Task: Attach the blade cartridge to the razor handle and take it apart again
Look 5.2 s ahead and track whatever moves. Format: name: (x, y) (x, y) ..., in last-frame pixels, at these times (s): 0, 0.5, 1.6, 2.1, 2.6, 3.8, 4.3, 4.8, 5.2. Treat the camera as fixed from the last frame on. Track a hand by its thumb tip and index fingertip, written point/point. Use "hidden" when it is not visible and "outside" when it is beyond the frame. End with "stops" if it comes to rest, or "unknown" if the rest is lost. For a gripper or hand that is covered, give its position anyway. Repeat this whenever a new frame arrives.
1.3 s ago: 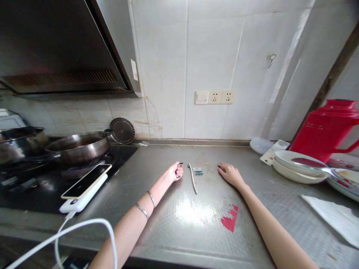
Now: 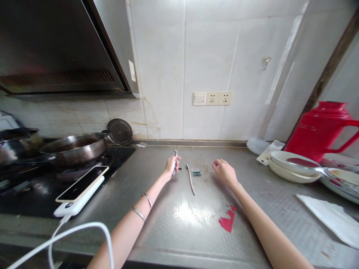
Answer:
black and silver razor handle: (176, 161) (181, 162) (183, 165) (185, 165) stops
white toothbrush: (190, 179) (189, 175) (202, 158) (202, 158) (205, 159) stops
left hand: (177, 157)/(180, 159) (186, 158)/(184, 158) (189, 166)/(185, 164) (191, 166)/(186, 165) stops
right hand: (214, 165)/(214, 166) (190, 182)/(194, 187) (206, 160)/(203, 159) (207, 160)/(203, 159) stops

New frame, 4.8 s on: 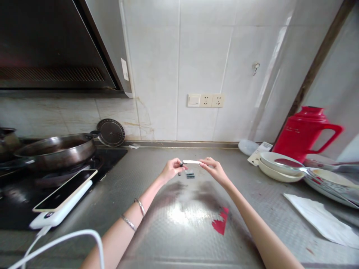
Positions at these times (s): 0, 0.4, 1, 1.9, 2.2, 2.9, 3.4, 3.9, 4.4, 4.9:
white toothbrush: (198, 162) (197, 163) (200, 161) (199, 162) (204, 155) (197, 166) (195, 169) (194, 169) (192, 174) (189, 179)
left hand: (187, 169)/(181, 167) (187, 169)/(181, 167) (188, 169)/(182, 167) (189, 170)/(184, 168) (186, 165)/(182, 164) (181, 163)/(182, 167) (182, 164)/(183, 167) (182, 164)/(183, 167) (184, 166)/(185, 169) (186, 168)/(186, 169)
right hand: (202, 164)/(197, 162) (202, 164)/(198, 161) (203, 163)/(199, 160) (201, 164)/(197, 161) (207, 159)/(203, 160) (198, 170)/(195, 162) (195, 174)/(193, 166) (194, 174)/(193, 166) (192, 179)/(193, 171) (191, 184)/(192, 175)

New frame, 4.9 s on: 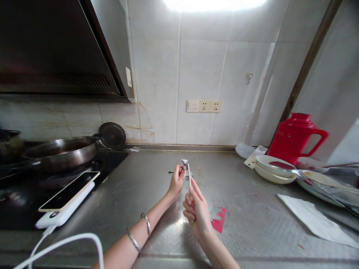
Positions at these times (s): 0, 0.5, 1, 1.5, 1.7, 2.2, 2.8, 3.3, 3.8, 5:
black and silver razor handle: (183, 168) (182, 167) (180, 171) (184, 174) (184, 175) (184, 174) (184, 174) (182, 177) (179, 177) (179, 175)
white toothbrush: (190, 179) (194, 168) (199, 164) (198, 166) (198, 169) (199, 169) (196, 169) (203, 165) (197, 170) (185, 184)
left hand: (186, 169)/(186, 171) (183, 167)/(187, 169) (181, 168)/(184, 172) (186, 172)/(186, 176) (187, 174)/(184, 178) (186, 174)/(181, 180) (186, 173)/(183, 180) (185, 169)/(181, 183) (182, 169)/(178, 180) (179, 164)/(178, 179)
right hand: (192, 184)/(192, 176) (196, 174)/(190, 175) (201, 161)/(204, 173) (199, 162)/(201, 174) (197, 163)/(200, 175) (198, 164)/(200, 175) (198, 164)/(201, 175) (204, 161)/(209, 171) (199, 163)/(205, 173) (185, 186)/(183, 194)

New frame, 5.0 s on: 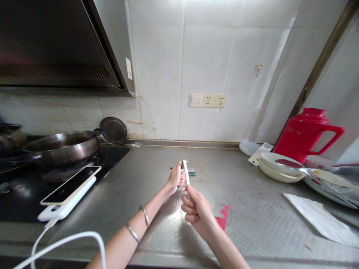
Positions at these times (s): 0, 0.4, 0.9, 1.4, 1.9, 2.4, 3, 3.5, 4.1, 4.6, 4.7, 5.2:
white toothbrush: (188, 182) (189, 179) (185, 184) (189, 177) (193, 157) (191, 163) (192, 165) (195, 162) (197, 162) (196, 164) (197, 162) (194, 164)
left hand: (181, 160)/(180, 175) (183, 162)/(182, 177) (181, 160)/(180, 174) (181, 160)/(180, 174) (176, 162)/(178, 169) (180, 167)/(181, 172) (181, 169)/(183, 173) stops
right hand: (188, 184)/(185, 191) (189, 181)/(187, 190) (187, 184)/(185, 193) (187, 179)/(187, 188) (192, 161)/(189, 163) (191, 162)/(194, 170) (192, 163)/(195, 171) (194, 161)/(197, 168) stops

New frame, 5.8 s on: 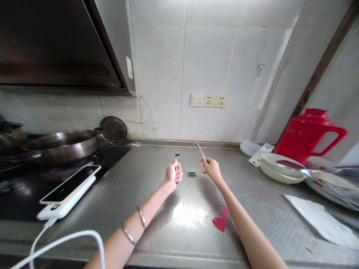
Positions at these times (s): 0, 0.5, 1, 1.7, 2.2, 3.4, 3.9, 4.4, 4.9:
black and silver razor handle: (177, 165) (176, 164) (177, 165) (177, 166) (178, 167) (178, 168) (177, 171) (187, 170) (186, 171)
white toothbrush: (203, 156) (189, 179) (187, 185) stops
dark razor blade cartridge: (191, 173) (191, 173) (191, 173) (191, 173) (191, 173) (190, 172) (190, 163) (188, 157) (186, 158)
left hand: (177, 157)/(178, 168) (177, 156)/(178, 167) (178, 157)/(179, 168) (179, 159)/(180, 169) (179, 159)/(180, 169) (180, 161)/(181, 171) (179, 163)/(181, 169) (192, 171)/(191, 170) (191, 170)/(189, 170)
right hand: (202, 157)/(200, 162) (188, 176)/(190, 179) (188, 175)/(191, 179) (193, 172)/(191, 174) (192, 172)/(191, 174) (193, 172)/(192, 173) (191, 163)/(190, 164) (192, 159)/(189, 156) (191, 159)/(187, 157)

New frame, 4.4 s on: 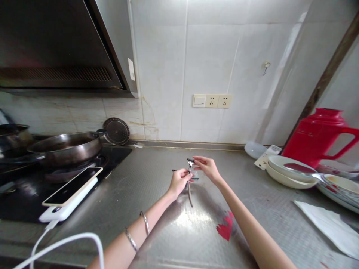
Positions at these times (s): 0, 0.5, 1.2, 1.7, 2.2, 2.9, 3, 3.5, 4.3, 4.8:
left hand: (194, 174)/(193, 173) (194, 173)/(192, 173) (193, 173)/(192, 173) (194, 173)/(193, 174) (193, 172)/(193, 174) (194, 173)/(192, 175) (194, 172)/(192, 175) (193, 172)/(191, 172) (188, 165)/(190, 172) (188, 166)/(190, 175)
right hand: (194, 161)/(192, 158) (193, 162)/(190, 160) (193, 162)/(192, 159) (193, 162)/(198, 162) (193, 162)/(198, 162) (194, 162)/(200, 163) (193, 161)/(200, 163) (193, 161)/(198, 161) stops

